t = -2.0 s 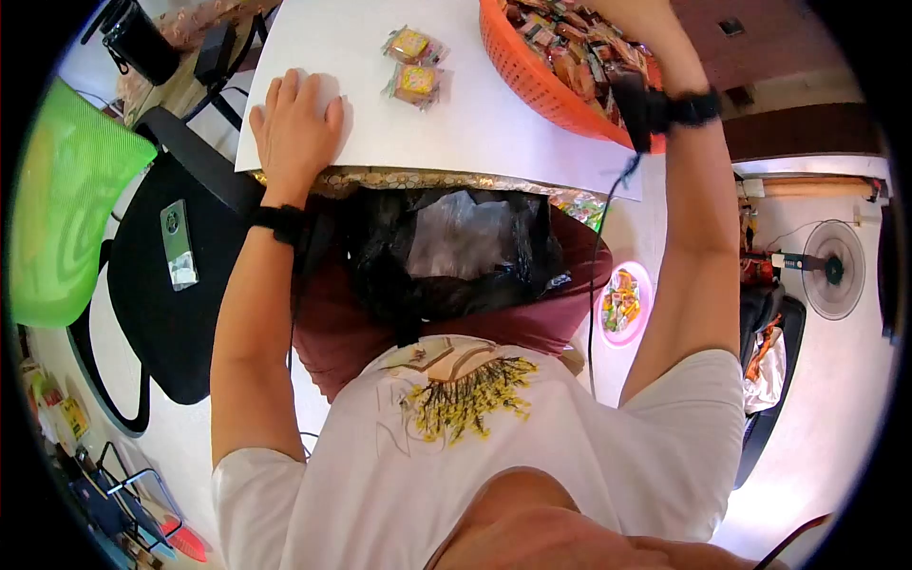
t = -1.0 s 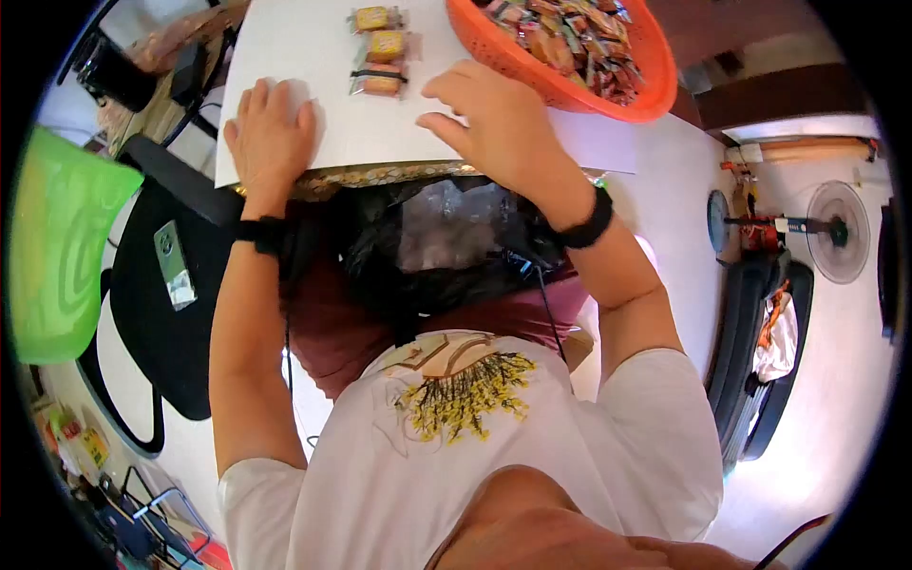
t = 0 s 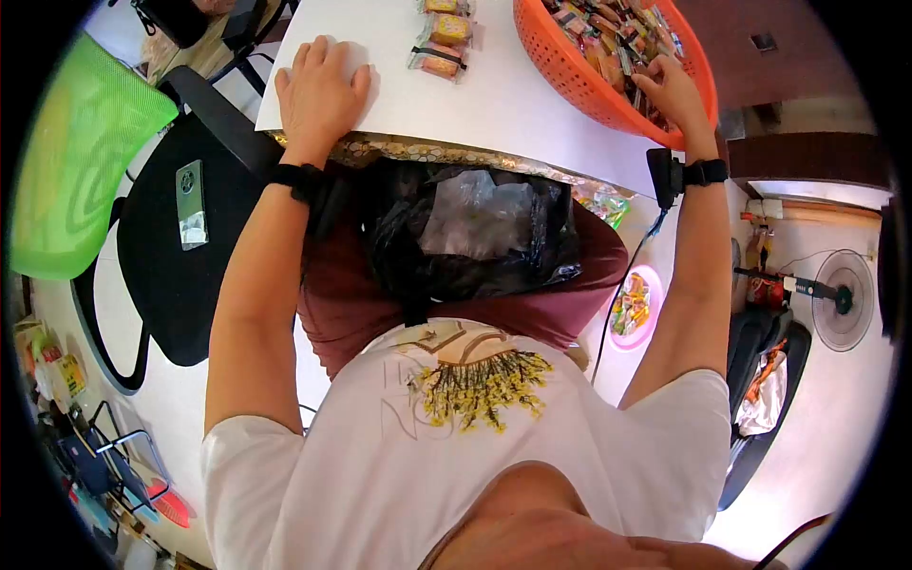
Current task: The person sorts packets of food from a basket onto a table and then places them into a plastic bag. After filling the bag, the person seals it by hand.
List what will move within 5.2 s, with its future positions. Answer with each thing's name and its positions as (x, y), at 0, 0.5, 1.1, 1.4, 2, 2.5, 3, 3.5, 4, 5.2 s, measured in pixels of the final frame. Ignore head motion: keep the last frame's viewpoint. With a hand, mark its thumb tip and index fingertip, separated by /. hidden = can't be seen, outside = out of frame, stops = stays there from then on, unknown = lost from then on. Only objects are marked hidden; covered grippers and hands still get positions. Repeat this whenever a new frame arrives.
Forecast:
wrapped snack packet with yellow label: hidden (675, 40) (438, 51) (447, 43) stops
wrapped snack packet with black stripe: hidden hidden hidden hidden (638, 92) (663, 92) (436, 99) (430, 70) (431, 73) hidden
right hand: (636, 76)/(653, 76) (664, 49)/(690, 47) (437, 62)/(447, 47) (613, 64)/(619, 47) (655, 104)/(651, 97) (695, 81)/(685, 87) (441, 94)/(450, 79) (434, 90)/(440, 77) (659, 95)/(667, 88) (452, 92)/(448, 90)

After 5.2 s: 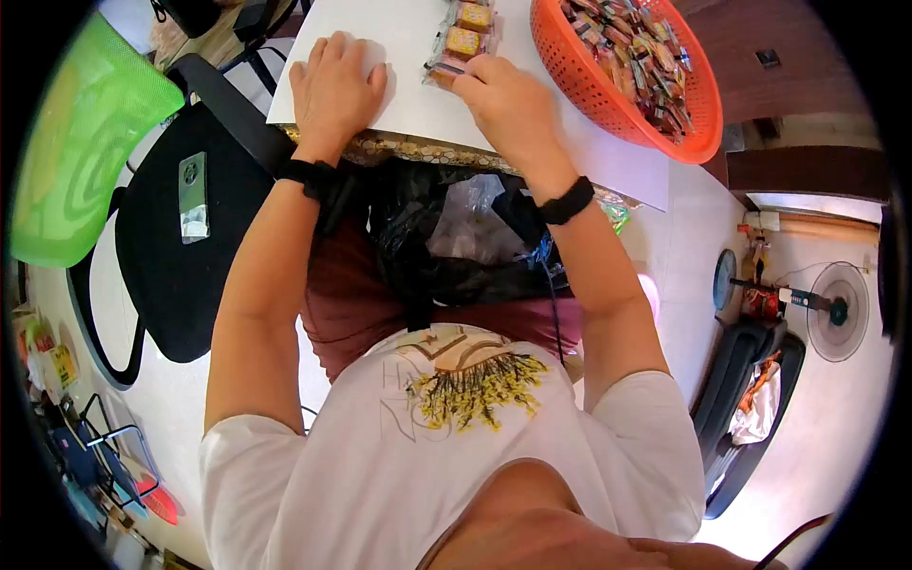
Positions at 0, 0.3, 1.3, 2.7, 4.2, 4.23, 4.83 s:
orange plastic basket of snack packets: (627, 68) (627, 68) (637, 25) (651, 17) stops
wrapped snack packet with yellow label: (463, 41) (463, 41) (463, 41) hidden (475, 16) (474, 16) hidden
wrapped snack packet with black stripe: (447, 71) (454, 74) (454, 74) (470, 38) hidden hidden hidden
left hand: (376, 64)/(358, 45) (376, 67)/(358, 43) (376, 68)/(359, 43) outside (442, 37)/outside (441, 35)/outside (425, 5)/outside
right hand: (470, 96)/(467, 93) (529, 113)/(528, 90) (630, 31)/(641, 21) (486, 50)/(477, 41) (458, 53)/(478, 14) (456, 50)/(474, 12) (446, 5)/outside

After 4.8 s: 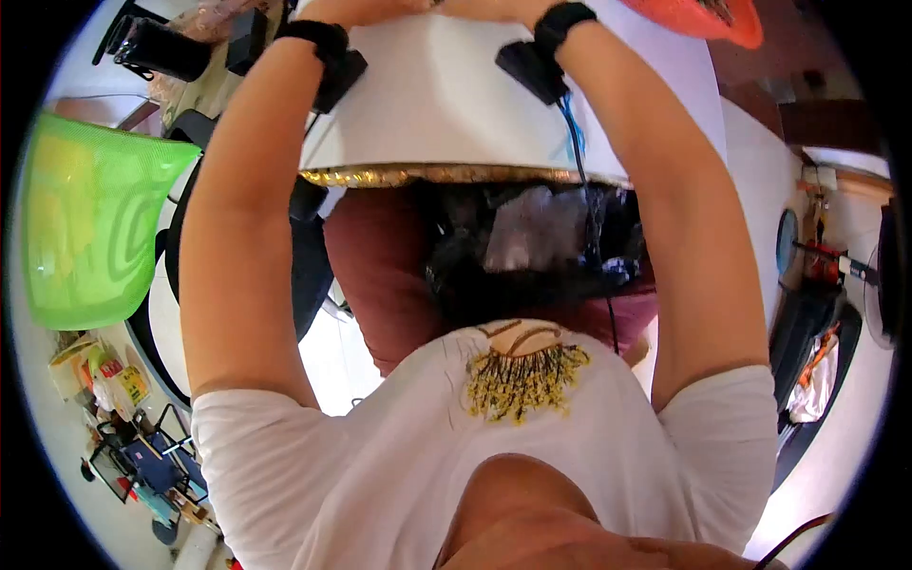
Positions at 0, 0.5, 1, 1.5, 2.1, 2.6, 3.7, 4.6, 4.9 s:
clear plastic zip bag: (534, 229) (534, 229) (521, 211) (550, 290) (583, 231) (580, 236) (611, 301) (594, 306) (602, 285)
left hand: (418, 1)/outside (453, 174)/(466, 143) (513, 261)/(515, 257) (553, 263)/(553, 275) (529, 235)/(528, 240) (452, 224)/(442, 206) (586, 293)/(585, 282) (467, 260)/(476, 204) (502, 241)/(512, 216)
right hand: outside (569, 260)/(567, 229) (540, 308)/(542, 296) (574, 330)/(582, 260) (628, 262)/(603, 239) (658, 283)/(652, 241) (715, 297)/(700, 291) (728, 293)/(701, 287) (739, 309)/(714, 310)

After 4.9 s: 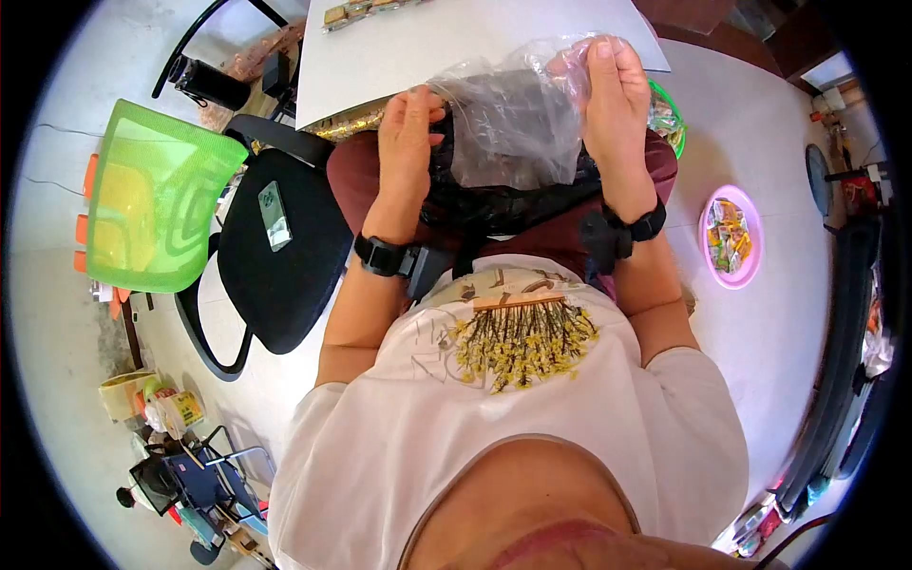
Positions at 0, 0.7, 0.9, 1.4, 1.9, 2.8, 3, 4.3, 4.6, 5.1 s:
clear plastic zip bag: (510, 111) (517, 117) (534, 127) (514, 126) (505, 131) (512, 135) (507, 139) (481, 9) (474, 18) (482, 13)
left hand: (408, 89)/(429, 91) (442, 108)/(450, 98) (469, 140)/(482, 140) (401, 113)/(430, 116) (445, 155)/(445, 151) (416, 132)/(433, 136) (417, 129)/(434, 140) (487, 41)/(498, 47) (389, 7)/(397, 13) (336, 30)/(328, 4)
right hand: (600, 41)/(577, 54) (631, 58)/(607, 66) (637, 69)/(613, 70) (581, 113)/(574, 111) (571, 137)/(558, 141) (596, 125)/(582, 131) (595, 113)/(581, 116) (514, 42)/(505, 30) (511, 44)/(509, 34) (508, 45)/(512, 41)

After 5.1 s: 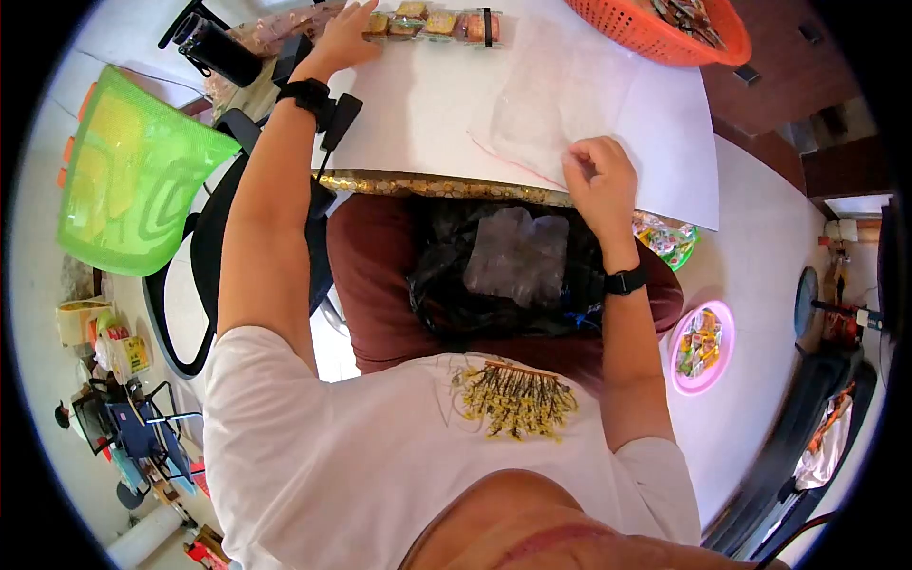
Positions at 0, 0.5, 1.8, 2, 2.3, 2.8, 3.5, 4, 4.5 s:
wrapped snack packet with yellow label: (375, 24) (375, 51) (561, 167) hidden hidden hidden hidden hidden hidden
clear plastic zip bag: (556, 103) (561, 113) (577, 104) (574, 97) (576, 95) (578, 89) (560, 112) (567, 116) (570, 115)
left hand: (371, 39)/(372, 3) (356, 67)/(367, 40) (541, 170)/(546, 137) (549, 162)/(543, 133) (558, 149)/(557, 135) (568, 116)/(582, 71) (521, 151)/(535, 122) (523, 138)/(537, 117) (539, 128)/(561, 95)
right hand: (569, 157)/(576, 155) (570, 156)/(577, 155) (581, 143)/(582, 133) (579, 146)/(580, 138) (577, 147)/(578, 141) (580, 145)/(580, 132) (587, 134)/(608, 118) (520, 219)/(521, 204) (528, 201)/(526, 196)

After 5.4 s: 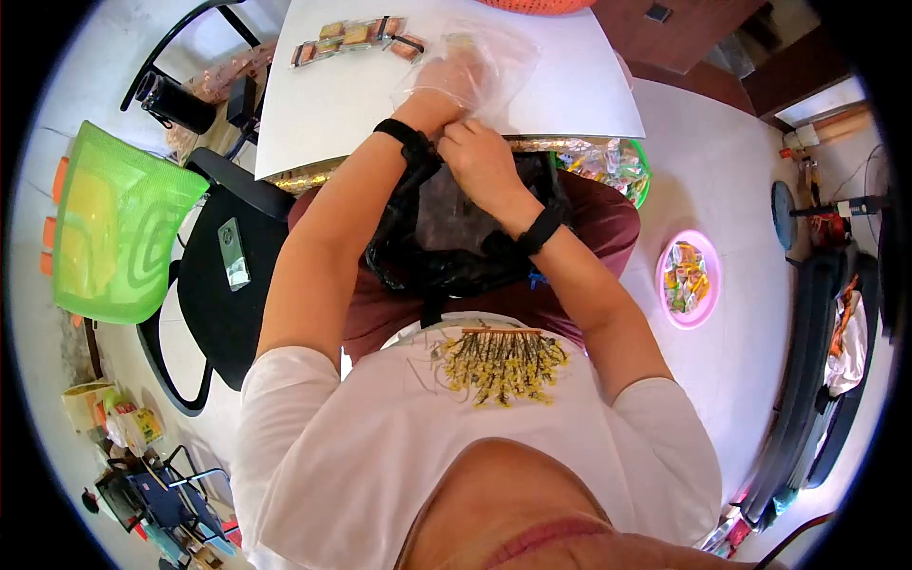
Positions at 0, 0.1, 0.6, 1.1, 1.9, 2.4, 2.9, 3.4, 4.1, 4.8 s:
wrapped snack packet with yellow label: (460, 43) (433, 87) (433, 87) (433, 87) (433, 87) (433, 87) (433, 87) (433, 87) hidden hidden
wrapped snack packet with black stripe: (408, 47) (408, 47) (408, 47) (408, 47) (398, 55) (358, 80) (381, 94) (396, 224) hidden hidden
clear plastic zip bag: (476, 71) (471, 73) (455, 88) (446, 103) (446, 121) (439, 128) (440, 142) (438, 141) (447, 129) (454, 117)
left hand: (471, 82)/(471, 73) (474, 80)/(474, 71) (437, 143)/(438, 143) (462, 199)/(466, 144) (407, 64)/(379, 66) (348, 93)/(344, 81) (386, 105)/(370, 88) (386, 211)/(388, 178) (496, 116)/(470, 94) (471, 108)/(470, 98)
right hand: (449, 156)/(445, 150) (449, 157)/(445, 151) (441, 167)/(427, 154) (438, 185)/(435, 180) (478, 180)/(483, 171) (472, 164)/(476, 163) (478, 180)/(484, 176) (470, 175)/(473, 169) (455, 190)/(458, 186) (474, 182)/(477, 177)

